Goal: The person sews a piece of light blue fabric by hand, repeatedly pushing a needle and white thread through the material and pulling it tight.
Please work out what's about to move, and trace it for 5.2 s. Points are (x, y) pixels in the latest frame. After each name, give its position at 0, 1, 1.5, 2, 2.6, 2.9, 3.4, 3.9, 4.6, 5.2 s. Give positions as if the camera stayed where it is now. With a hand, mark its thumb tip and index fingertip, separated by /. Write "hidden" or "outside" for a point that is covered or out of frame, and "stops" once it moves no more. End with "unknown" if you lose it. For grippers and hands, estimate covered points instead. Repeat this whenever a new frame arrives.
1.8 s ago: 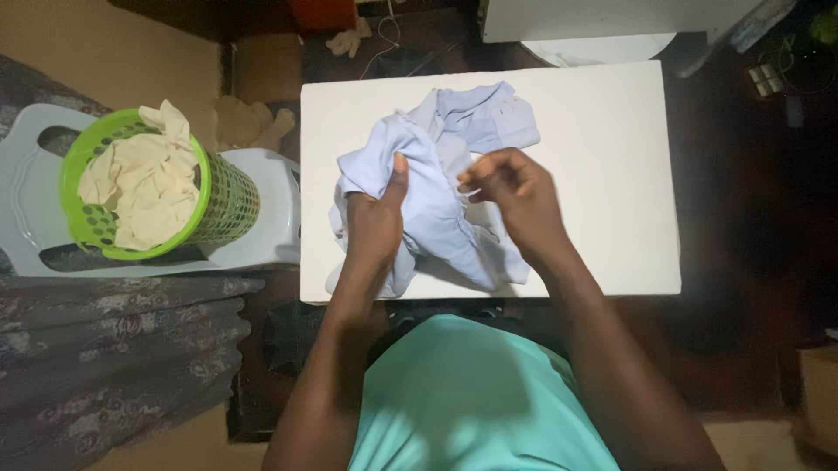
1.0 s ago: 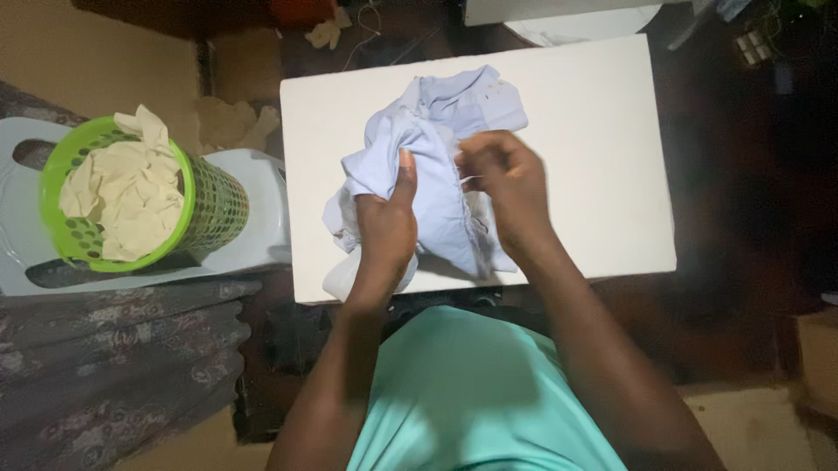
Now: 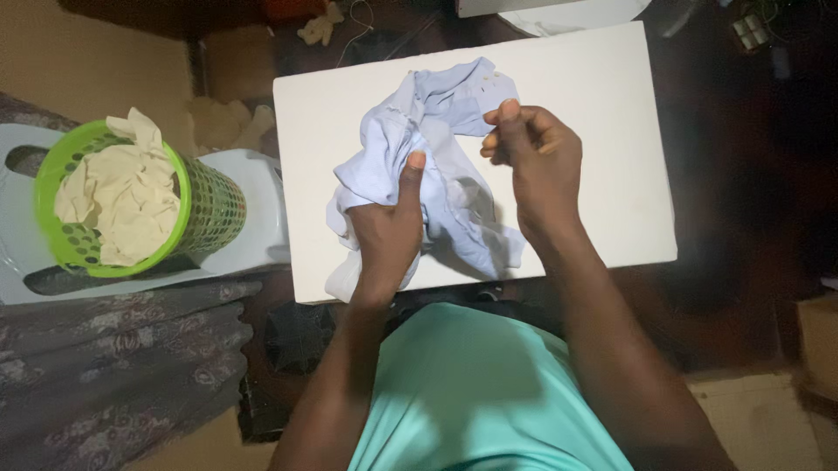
needle with white thread: (501, 106) (482, 137) (454, 153) (466, 162) (462, 171) (439, 175) (450, 165) (458, 161) (467, 169) (511, 139)
left hand: (421, 162)/(419, 174) (437, 164)/(425, 150) (439, 163)/(427, 154) (423, 160)/(417, 157) (440, 183)/(424, 202) (427, 173)/(419, 160) (442, 179)/(441, 209) (455, 177)/(438, 159) (442, 174)/(432, 162) (425, 173)/(422, 174)
right hand: (497, 121)/(487, 124) (485, 136)/(456, 167) (461, 150)/(450, 170) (482, 149)/(476, 154) (451, 182)/(453, 189) (447, 183)/(448, 183) (458, 168)/(463, 176) (465, 164)/(467, 179) (474, 166)/(466, 180) (512, 141)/(505, 154)

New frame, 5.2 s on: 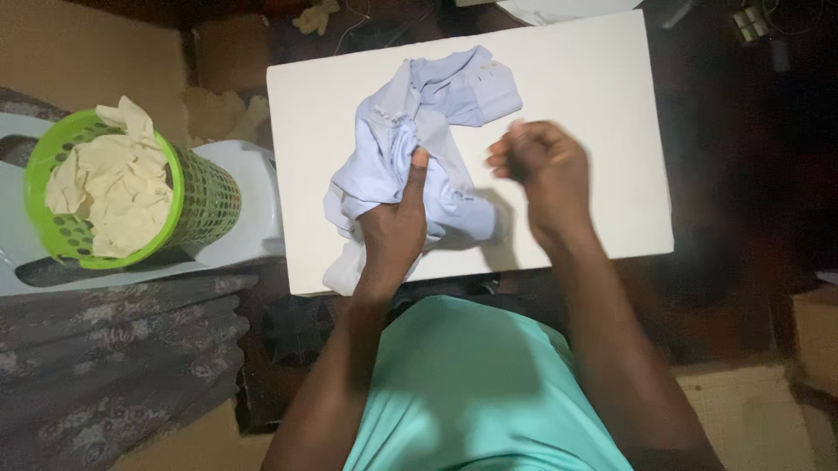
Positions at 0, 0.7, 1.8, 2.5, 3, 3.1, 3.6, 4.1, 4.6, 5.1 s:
light blue shirt fabric: (410, 157) (413, 160) (398, 156) (392, 145) (411, 160) (414, 160) (415, 162) (417, 159) (409, 159) (409, 157)
needle with white thread: (512, 127) hidden hidden hidden hidden hidden (467, 162) (462, 162) (457, 172) (451, 170)
left hand: (423, 161)/(419, 162) (406, 159)/(403, 156) (389, 135)/(373, 120) (407, 172)/(404, 181) (446, 176)/(437, 179) (443, 173)/(430, 175) (419, 176)/(423, 160) (411, 166)/(430, 191) (424, 165)/(430, 207) (436, 170)/(426, 162)
right hand: (512, 129)/(505, 142) (459, 204)/(463, 207) (480, 239)/(482, 175) (457, 159)/(463, 153) (459, 172)/(459, 173) (456, 179)/(458, 173) (474, 160)/(464, 166) (467, 164)/(458, 176) (461, 175)/(456, 185) (456, 178)/(454, 179)

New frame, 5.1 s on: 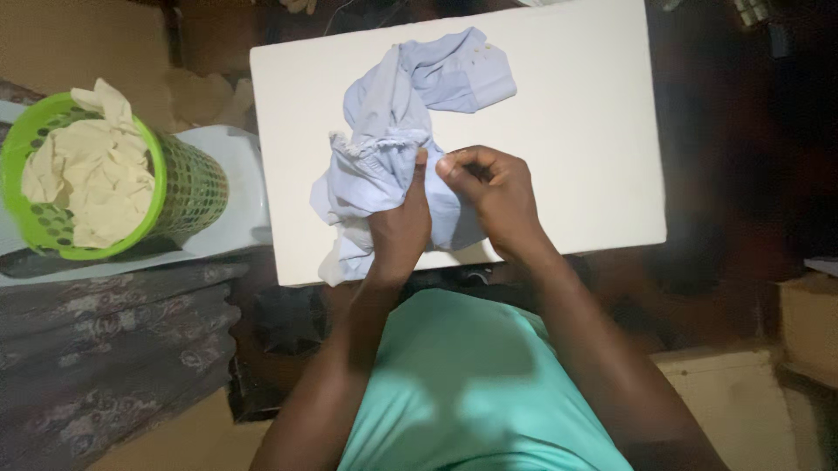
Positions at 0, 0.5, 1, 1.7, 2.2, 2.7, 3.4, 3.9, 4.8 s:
light blue shirt fabric: (395, 147) (398, 150) (397, 153) (406, 158) (384, 151) (377, 143) (379, 148) (372, 147) (352, 145)
needle with white thread: (439, 161) (464, 141) (469, 136) (456, 161) (437, 150) (446, 130) (465, 137) (473, 127) (401, 176)
left hand: (423, 160)/(413, 152) (421, 154)/(416, 153) (414, 155)/(407, 156) (454, 181)/(423, 164) (423, 164)/(420, 153) (404, 162)/(397, 145) (404, 185)/(389, 148) (384, 159)/(375, 140) (383, 157)/(387, 160)
right hand: (444, 169)/(441, 170) (477, 143)/(466, 146) (485, 134)/(468, 143) (460, 158)/(459, 160) (446, 148)/(443, 149) (453, 125)/(445, 133) (468, 136)/(463, 138) (452, 115)/(449, 125) (403, 184)/(411, 184)

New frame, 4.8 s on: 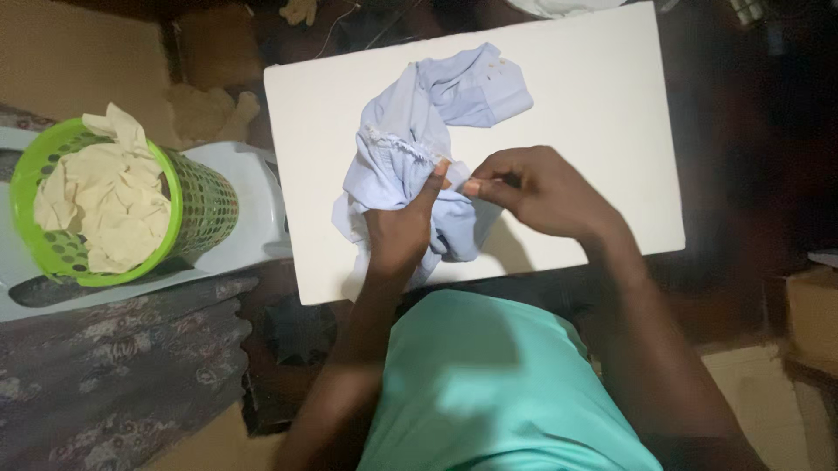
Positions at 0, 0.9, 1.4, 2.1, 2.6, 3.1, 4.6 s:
light blue shirt fabric: (414, 157) (418, 150) (420, 154) (422, 162) (421, 171) (409, 176) (421, 160)
needle with white thread: (463, 186) (469, 168) (523, 118) (469, 162) (469, 158) hidden (468, 166)
left hand: (447, 168)/(445, 170) (458, 181)/(457, 190) (435, 183)/(441, 196) (424, 172)/(429, 182) (416, 184)/(423, 196) (410, 188)/(411, 193) (435, 167)/(424, 153)
right hand: (468, 193)/(471, 193) (479, 168)/(489, 185) (518, 129)/(521, 156) (486, 153)/(520, 78) (488, 153)/(478, 150) unknown

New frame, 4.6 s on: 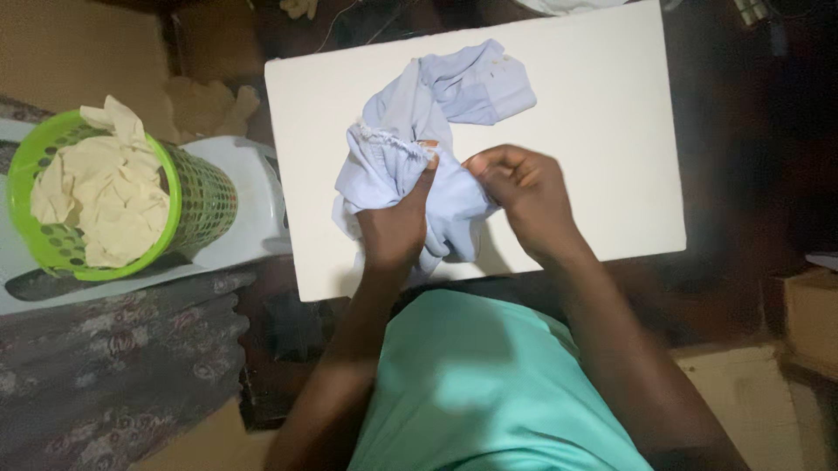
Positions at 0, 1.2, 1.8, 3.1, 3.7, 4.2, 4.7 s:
needle with white thread: (466, 165) (496, 144) (509, 133) (457, 192) (457, 182) (452, 188) (448, 184)
left hand: (433, 165)/(422, 151) (429, 180)/(425, 179) (414, 200)/(419, 171) (419, 175)/(421, 174) (439, 182)/(425, 164) (435, 181)/(429, 167) (438, 184)/(430, 170)
right hand: (475, 164)/(467, 169) (484, 151)/(468, 164) (492, 151)/(478, 159) (465, 193)/(464, 184) (461, 187)/(459, 189) stops

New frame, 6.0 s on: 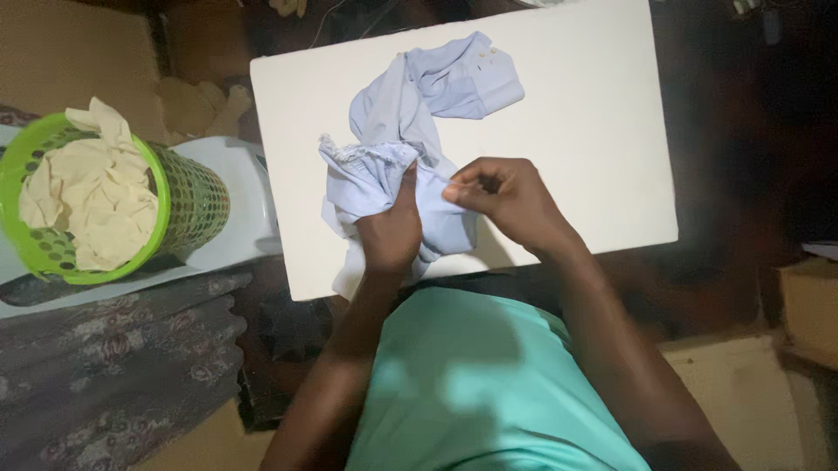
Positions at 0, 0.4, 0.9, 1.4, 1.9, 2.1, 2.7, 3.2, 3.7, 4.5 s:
light blue shirt fabric: (403, 154) (412, 153) (411, 154) (411, 156) (409, 154) (411, 156) (416, 160) (409, 165) (370, 138) (382, 145)
needle with white thread: (446, 186) (456, 173) (464, 167) (468, 163) (468, 164) (460, 184) hidden hidden hidden hidden
left hand: (411, 168)/(403, 157) (433, 172)/(420, 171) (417, 185)/(422, 162) (418, 183)/(416, 169) (413, 186)/(413, 172) (408, 183)/(408, 167) (399, 165)/(380, 145) (304, 153)/(294, 131) (177, 43)/(162, 34) (452, 245)/(435, 194)
right hand: (452, 193)/(451, 187) (461, 180)/(459, 183) (472, 168)/(468, 170) (467, 160)/(464, 163) (473, 167)/(464, 165) (464, 188)/(461, 186) (521, 179)/(518, 168) (640, 160)/(638, 150) (742, 139)/(747, 135) (469, 223)/(471, 214)

